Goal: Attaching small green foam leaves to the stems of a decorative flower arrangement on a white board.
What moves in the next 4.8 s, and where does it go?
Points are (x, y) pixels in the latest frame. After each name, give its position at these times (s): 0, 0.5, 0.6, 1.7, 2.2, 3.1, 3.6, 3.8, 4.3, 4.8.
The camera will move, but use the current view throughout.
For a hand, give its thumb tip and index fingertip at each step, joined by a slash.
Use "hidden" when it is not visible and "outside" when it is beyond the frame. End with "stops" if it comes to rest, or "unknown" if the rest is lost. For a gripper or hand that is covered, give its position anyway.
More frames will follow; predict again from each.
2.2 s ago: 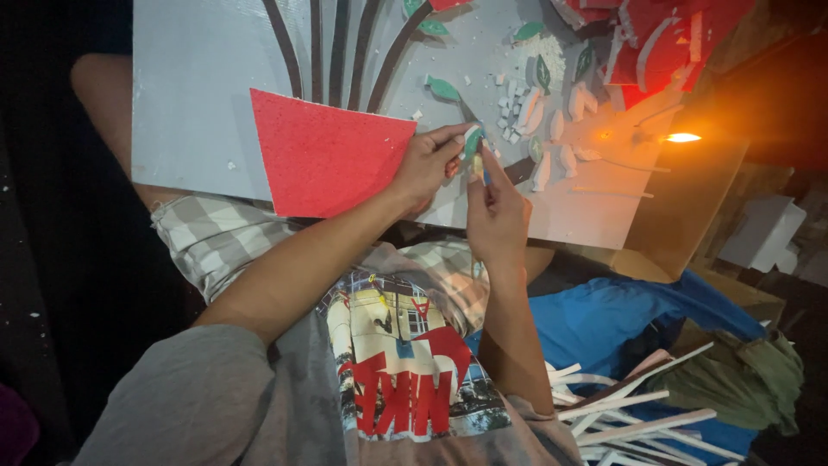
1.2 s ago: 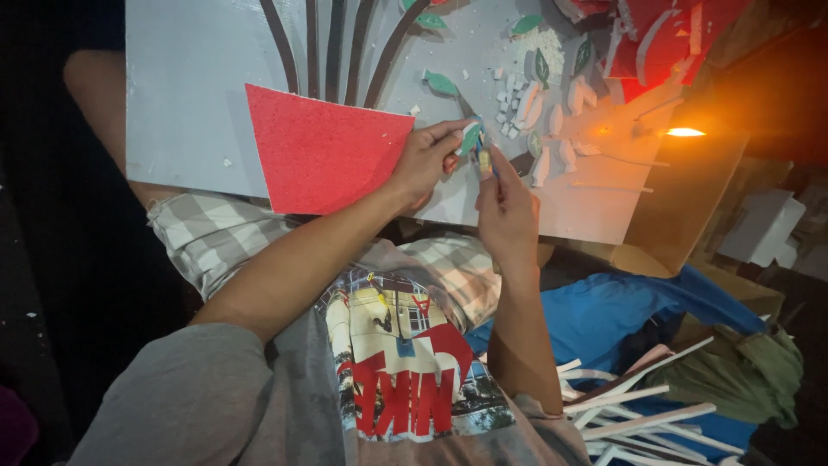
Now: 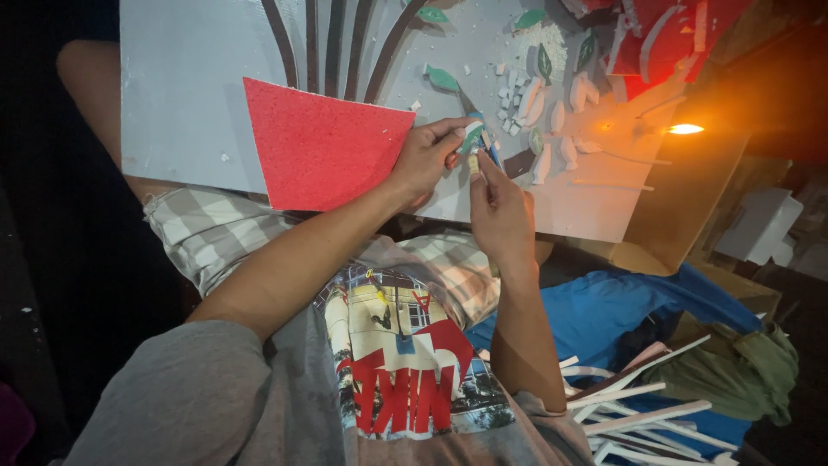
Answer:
green foam leaf: (471, 136) (471, 135) (472, 135) (471, 136) (461, 132) (463, 133) (465, 132) (467, 133) (466, 138) (438, 135)
wooden-handled carving knife: (476, 177) (482, 177) (478, 174) (472, 178) (477, 178) (472, 176) (470, 173) (471, 173) (482, 190) (499, 142)
left hand: (458, 132)/(472, 121) (459, 133)/(471, 120) (459, 133)/(472, 120) (459, 132)/(471, 119) (448, 128)/(462, 115) (451, 132)/(464, 117) (452, 133)/(465, 116) (453, 134)/(467, 118) (455, 135)/(470, 122) (441, 152)/(448, 116)
right hand: (479, 182)/(480, 155) (483, 183)/(484, 157) (485, 179)/(485, 152) (479, 186)/(477, 162) (474, 192)/(484, 159) (470, 187)/(477, 157) (469, 184)/(477, 155) (468, 186)/(475, 156) (485, 198)/(487, 170) (477, 149)/(501, 131)

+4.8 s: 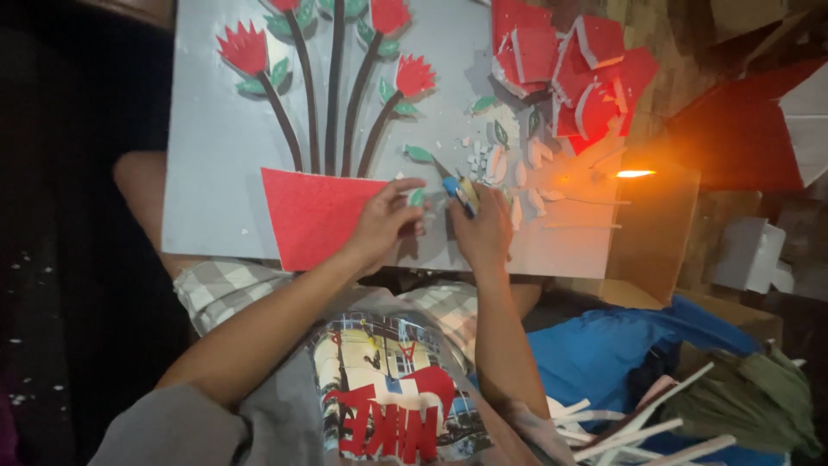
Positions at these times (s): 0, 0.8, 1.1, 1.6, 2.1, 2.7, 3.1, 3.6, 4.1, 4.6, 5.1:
green foam leaf: (415, 197) (408, 203) (407, 200) (409, 205) (411, 222) (407, 219) (401, 224) (402, 217) (414, 227) stops
wooden-handled carving knife: (470, 197) (464, 266) (459, 268) (458, 266) (485, 246) (475, 227) (469, 206) (455, 282) (438, 297) (431, 297) (430, 297)
blue utility knife: (454, 190) (456, 286) (453, 293) (453, 291) (486, 283) (467, 248) (468, 237) (469, 219) stops
left hand: (419, 210)/(422, 181) (399, 205)/(406, 178) (398, 205)/(404, 177) (403, 209)/(410, 181) (404, 229)/(413, 204) (407, 230)/(412, 208) (395, 234)/(407, 204) (397, 225)/(397, 193) (404, 228)/(408, 198) (403, 230)/(410, 204) (402, 231)/(408, 206)
right hand: (452, 204)/(470, 188) (436, 262)/(442, 230) (427, 265)/(430, 238) (429, 262)/(430, 240) (453, 258)/(455, 230) (457, 234)/(469, 215) (458, 211)/(471, 191) (456, 242)/(454, 227) (438, 249)/(430, 233) (429, 248)/(423, 235) (427, 246)/(420, 236)

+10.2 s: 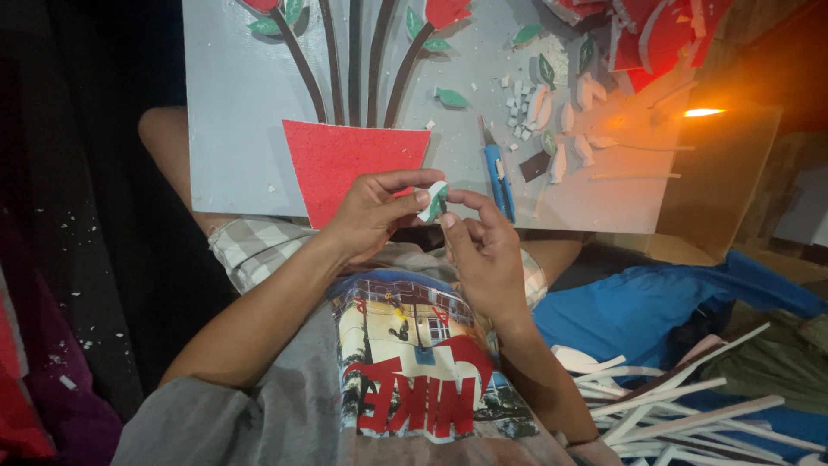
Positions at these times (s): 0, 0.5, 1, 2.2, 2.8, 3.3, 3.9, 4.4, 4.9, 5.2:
green foam leaf: (435, 202) (436, 203) (436, 204) (439, 202) (440, 203) (440, 201) (435, 191) stops
left hand: (428, 197)/(434, 175) (427, 198)/(436, 177) (428, 200)/(436, 177) (431, 198)/(439, 176) (431, 198)/(440, 177) (433, 195)/(441, 169) (436, 179)/(438, 162) (428, 183)/(434, 155) (428, 187)/(432, 163) (428, 188)/(433, 164)
right hand: (451, 217)/(447, 195) (456, 219)/(447, 199) (453, 217)/(446, 198) (456, 217)/(451, 200) (460, 217)/(453, 200) (460, 221)/(454, 200) (471, 224)/(462, 206) (471, 210)/(459, 195) (461, 208)/(456, 190) (461, 207)/(455, 191)

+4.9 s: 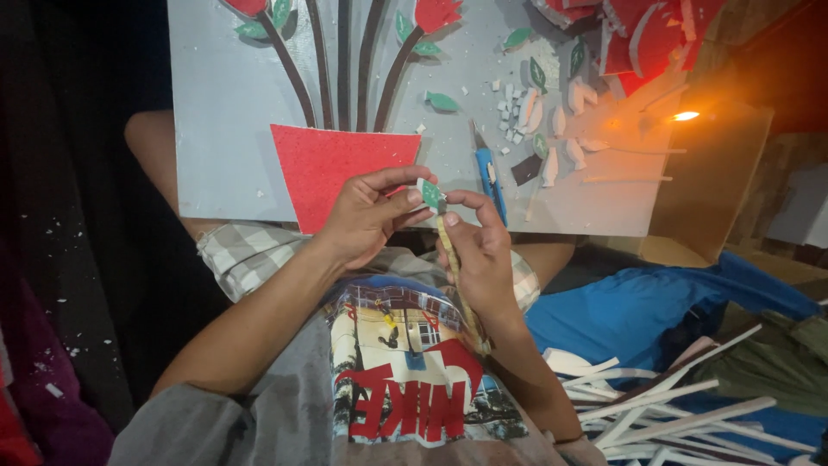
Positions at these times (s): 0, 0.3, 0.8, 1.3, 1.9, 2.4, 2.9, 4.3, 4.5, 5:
wooden-handled carving knife: (457, 273) (454, 273) (452, 273) (455, 275) (451, 276) (456, 275) (454, 277) (470, 287) (467, 284) (462, 286)
right hand: (452, 216)/(447, 198) (452, 215)/(446, 198) (447, 216)/(444, 197) (452, 218)/(444, 200) (445, 219)/(444, 200) (453, 221)/(445, 205) (451, 222)/(445, 203) (456, 232)/(446, 208) (452, 231)/(443, 211) (445, 232)/(439, 215)

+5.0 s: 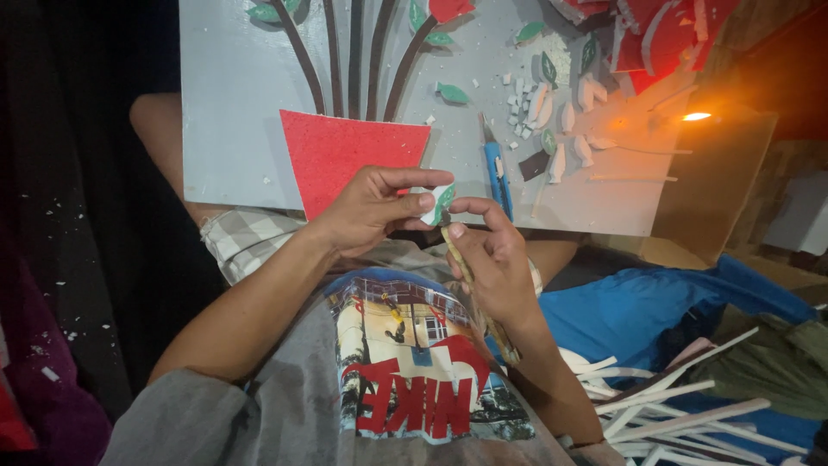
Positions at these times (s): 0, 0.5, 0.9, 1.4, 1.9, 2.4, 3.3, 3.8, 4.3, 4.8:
green foam leaf: (440, 203) (437, 203) (436, 205) (435, 205) (436, 207) (435, 207) (435, 209) (435, 210) (431, 198) (417, 172)
wooden-handled carving knife: (471, 282) (469, 283) (466, 284) (468, 287) (470, 285) (470, 288) (470, 289) (471, 290) (485, 280) (465, 183)
left hand: (427, 202)/(439, 176) (427, 203)/(438, 178) (425, 205)/(435, 179) (423, 204)/(433, 181) (424, 208)/(434, 182) (424, 206)/(434, 182) (424, 208)/(434, 183) (426, 208)/(435, 183) (417, 196)/(432, 171) (417, 183)/(420, 146)
right hand: (457, 226)/(451, 209) (454, 226)/(449, 209) (451, 228)/(447, 207) (449, 233)/(445, 208) (454, 228)/(446, 210) (452, 231)/(446, 210) (450, 230)/(445, 212) (449, 235)/(446, 213) (469, 228)/(460, 204) (459, 173)/(465, 167)

